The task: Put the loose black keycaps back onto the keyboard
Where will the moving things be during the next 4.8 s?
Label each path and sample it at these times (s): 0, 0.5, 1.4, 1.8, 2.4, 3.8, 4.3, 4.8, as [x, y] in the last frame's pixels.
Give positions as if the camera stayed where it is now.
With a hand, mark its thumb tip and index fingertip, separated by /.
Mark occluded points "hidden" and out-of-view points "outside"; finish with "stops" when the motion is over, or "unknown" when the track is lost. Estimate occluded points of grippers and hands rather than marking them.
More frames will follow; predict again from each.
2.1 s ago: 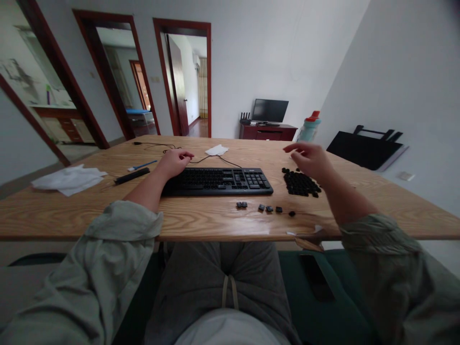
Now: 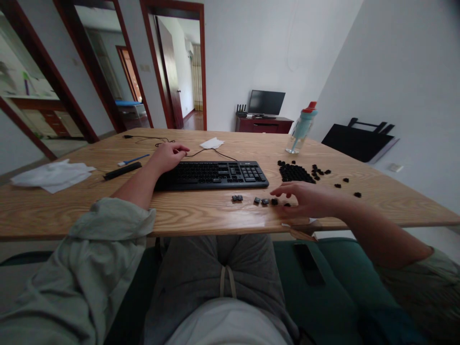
black keycap: [265, 201] [264, 201] [259, 180] [259, 179] [259, 180] [258, 179] [262, 178] [262, 178]
right hand: [281, 209]/[270, 197] [270, 205]/[259, 200] [261, 179]/[256, 181] [260, 179]/[256, 179] [261, 179]/[257, 179] [264, 180]/[257, 179] [322, 177]/[315, 174] unknown

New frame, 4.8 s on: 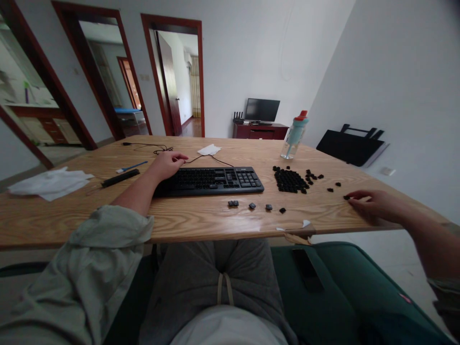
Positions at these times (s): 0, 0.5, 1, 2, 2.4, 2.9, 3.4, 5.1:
small black keycap: [338, 184] [336, 184] [256, 163] [247, 161] [250, 170] [251, 171] [252, 171] hidden

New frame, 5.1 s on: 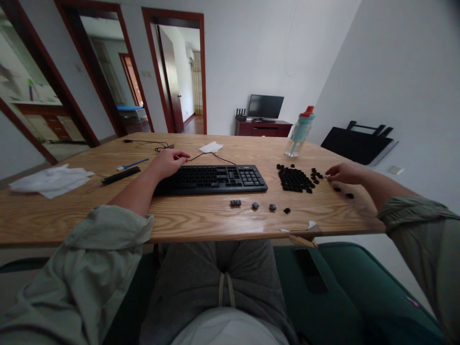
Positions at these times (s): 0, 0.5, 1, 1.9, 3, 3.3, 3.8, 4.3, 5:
small black keycap: [313, 170] [315, 169] [259, 153] [246, 162] [240, 167] [241, 168] stops
right hand: [329, 178]/[327, 178] [315, 166]/[318, 165] [260, 152]/[257, 157] [245, 166]/[243, 164] [242, 170]/[238, 169] [243, 170]/[238, 169] [244, 170]/[238, 169] [240, 171]/[241, 170] [241, 172]/[243, 170]

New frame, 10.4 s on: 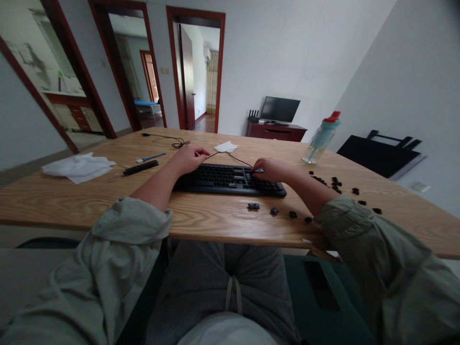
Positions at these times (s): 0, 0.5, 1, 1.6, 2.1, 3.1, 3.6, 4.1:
small black keycap: [252, 172] [252, 160] [247, 162] [246, 161] [246, 162] [258, 170] stops
left hand: [207, 156]/[210, 156] [249, 164]/[247, 163] [249, 164]/[247, 162] [249, 161]/[244, 160] [250, 161]/[246, 162] [257, 172]/[259, 172] stops
right hand: [253, 178]/[251, 176] [250, 165]/[251, 163] [249, 167]/[244, 161] [250, 168]/[245, 162] [249, 167]/[245, 163] [260, 171]/[259, 171] [270, 164]/[265, 161] [270, 166]/[264, 164]

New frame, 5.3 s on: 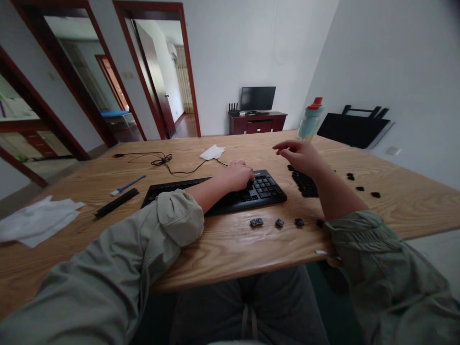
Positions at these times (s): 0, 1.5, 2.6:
long black space bar: [117, 202] [117, 202] [264, 154]
right hand: [280, 152]/[273, 151] [275, 277]/[272, 256] [259, 160]/[254, 166]

